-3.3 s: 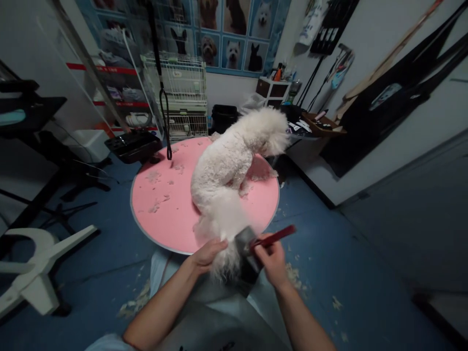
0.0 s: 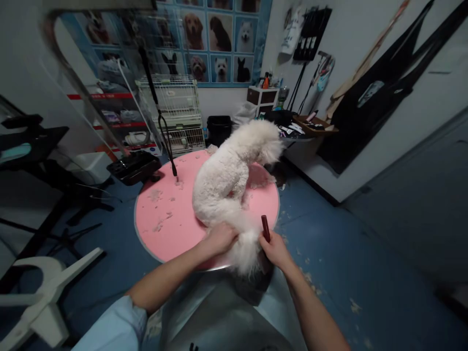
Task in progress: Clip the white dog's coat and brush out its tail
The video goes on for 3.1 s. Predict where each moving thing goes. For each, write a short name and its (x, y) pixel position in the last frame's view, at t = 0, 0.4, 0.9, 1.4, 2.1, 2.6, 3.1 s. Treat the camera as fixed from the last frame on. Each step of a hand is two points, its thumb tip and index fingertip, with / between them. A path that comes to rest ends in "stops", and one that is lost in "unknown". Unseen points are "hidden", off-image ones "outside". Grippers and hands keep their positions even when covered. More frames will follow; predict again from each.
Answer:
red-handled slicker brush: (266, 236) (301, 258) (295, 230) (296, 226) (304, 227) (294, 227) (279, 231)
fluffy white dog: (229, 171) (228, 175) (230, 175) (230, 176) (232, 175) (233, 178) (234, 179)
left hand: (239, 237)/(239, 240) (246, 232)/(245, 239) (249, 235)/(248, 241) (249, 233)/(249, 239) (247, 237)/(246, 244) (247, 240)/(245, 245) (248, 243)/(249, 244)
right hand: (258, 236)/(260, 241) (307, 244)/(305, 248) (301, 217)/(307, 218) (287, 224)/(292, 224) (297, 218)/(301, 218) (285, 223)/(287, 222) (278, 226)/(281, 224)

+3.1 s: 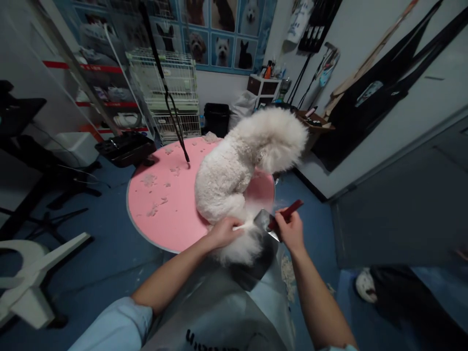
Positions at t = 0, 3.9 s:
red-handled slicker brush: (275, 219) (246, 302)
right hand: (274, 215)/(277, 214) (234, 313)/(242, 316)

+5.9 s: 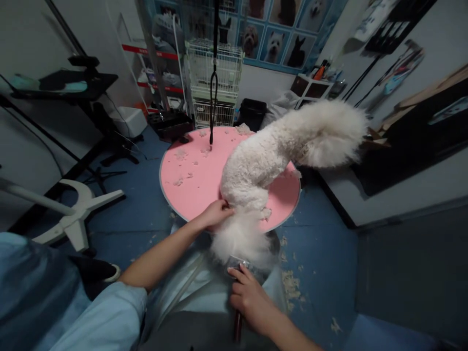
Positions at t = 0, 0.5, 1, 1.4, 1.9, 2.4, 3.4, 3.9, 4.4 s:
red-handled slicker brush: (239, 285) (266, 325) (262, 266) (323, 214) (289, 237) (336, 293) (275, 222) (275, 242) (267, 241)
fluffy white dog: (262, 161) (265, 160) (263, 157) (263, 159) (265, 158) (265, 160) (262, 171) (266, 173) (269, 175)
left hand: (233, 209)/(232, 209) (247, 215)/(247, 211) (251, 208)/(250, 210) (249, 215)/(250, 212) (252, 210)/(253, 213) (255, 218)/(255, 225) (236, 250)/(238, 238) (236, 254)/(244, 239) (233, 243)/(240, 243)
right hand: (229, 304)/(233, 306) (266, 327)/(264, 330) (265, 271)/(258, 257) (310, 204)/(311, 208) (290, 231)/(289, 232) (335, 280)/(334, 286) (280, 211)/(283, 210) (275, 237)/(276, 236) (278, 238)/(280, 238)

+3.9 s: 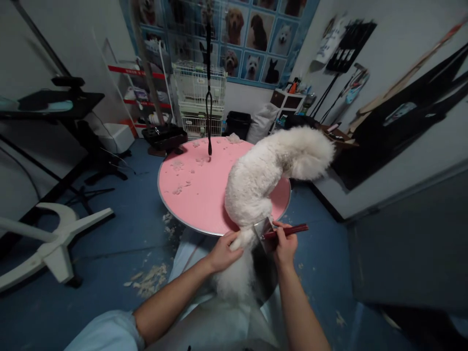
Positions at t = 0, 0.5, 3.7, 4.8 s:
red-handled slicker brush: (275, 233) (267, 234) hidden (228, 293)
left hand: (241, 249)/(247, 234) (236, 239)/(243, 239) (246, 232)/(250, 224) (242, 239)/(251, 230)
right hand: (274, 228)/(275, 227) (277, 230)/(278, 230) (207, 332)/(217, 322) (214, 343)/(223, 339)

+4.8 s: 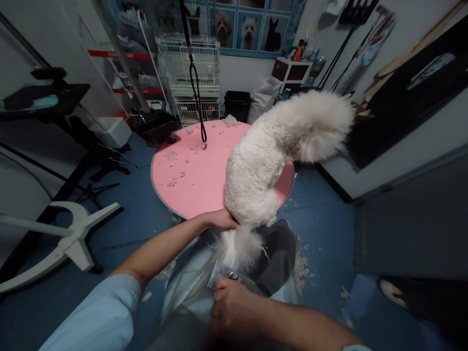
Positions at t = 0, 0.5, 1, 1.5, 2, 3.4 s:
red-handled slicker brush: (228, 285) (229, 287) (230, 290) (233, 282) (232, 292) (266, 298)
left hand: (241, 230)/(250, 220) (241, 227)/(250, 215) (243, 223)/(247, 218) (243, 221)/(246, 215) (242, 221)/(243, 216) (241, 220)/(239, 225)
right hand: (215, 333)/(223, 329) outside (219, 309)/(224, 301) (222, 315)/(228, 307) (223, 316)/(228, 308) (253, 333)/(259, 328)

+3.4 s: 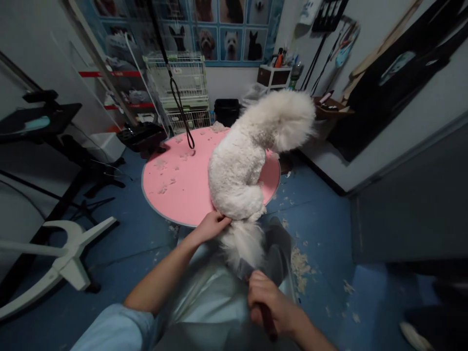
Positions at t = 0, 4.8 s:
red-handled slicker brush: (257, 292) (242, 192)
fluffy white dog: (243, 158) (246, 129)
left hand: (231, 219)/(230, 225) (181, 150)/(188, 153)
right hand: (244, 327)/(251, 323) (233, 182)/(236, 190)

